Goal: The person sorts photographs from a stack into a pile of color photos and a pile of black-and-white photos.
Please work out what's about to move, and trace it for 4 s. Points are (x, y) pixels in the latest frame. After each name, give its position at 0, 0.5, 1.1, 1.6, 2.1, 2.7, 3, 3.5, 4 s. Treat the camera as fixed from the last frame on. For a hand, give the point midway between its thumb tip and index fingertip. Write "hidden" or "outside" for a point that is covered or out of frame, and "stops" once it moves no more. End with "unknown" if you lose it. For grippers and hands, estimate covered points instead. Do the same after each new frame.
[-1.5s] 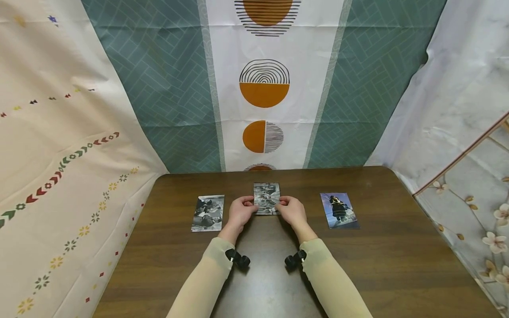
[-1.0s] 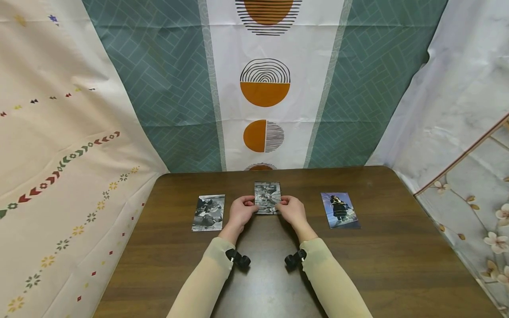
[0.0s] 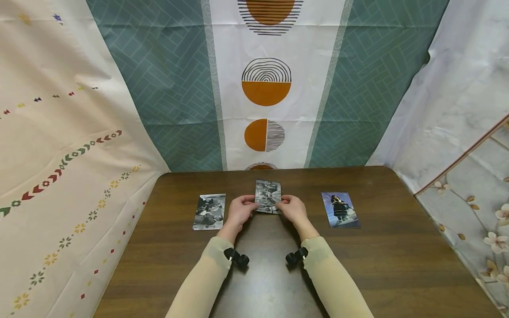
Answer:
gray black-and-white group photo: (267, 197) (267, 196) (249, 198) (224, 206) (209, 212) stops
left hand: (255, 201) (254, 200) (235, 203) (208, 212) (192, 219) (193, 219) (194, 219) (194, 219) (196, 214)
right hand: (277, 201) (276, 201) (259, 203) (233, 211) (218, 216) (218, 215) (219, 214) (220, 213) (226, 208)

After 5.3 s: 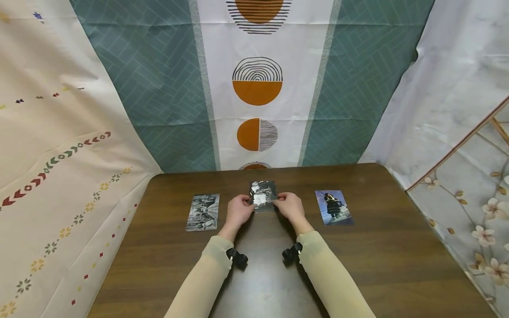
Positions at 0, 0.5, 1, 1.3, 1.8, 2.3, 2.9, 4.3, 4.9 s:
dark black-and-white photo with a white patch: (263, 195) (263, 195) (263, 195) (263, 195) (263, 194) (263, 195) (257, 198) (212, 207) (203, 210)
left hand: (249, 203) (249, 203) (248, 203) (248, 203) (249, 203) (250, 203) (243, 203) (197, 213) (188, 217)
right hand: (274, 199) (273, 200) (272, 200) (272, 201) (272, 199) (273, 199) (267, 201) (221, 211) (211, 215)

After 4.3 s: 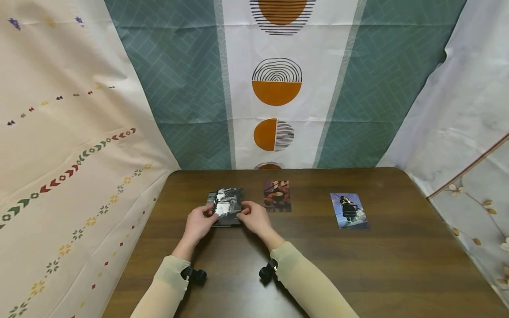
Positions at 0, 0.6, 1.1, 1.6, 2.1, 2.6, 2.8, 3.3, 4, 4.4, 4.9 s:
left hand: (213, 210) (204, 213) (205, 213) (204, 213) (216, 203) (261, 201) (263, 200) stops
right hand: (236, 209) (227, 212) (227, 212) (234, 211) (260, 204) (289, 199) stops

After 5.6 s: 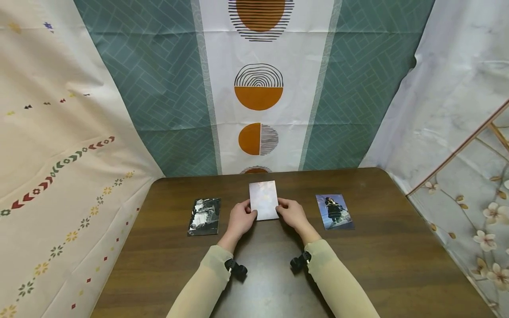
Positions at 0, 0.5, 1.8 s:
red and purple color photo: (264, 201) (277, 199) (330, 206)
left hand: (251, 206) (263, 208) (317, 213)
right hand: (275, 203) (289, 200) (343, 209)

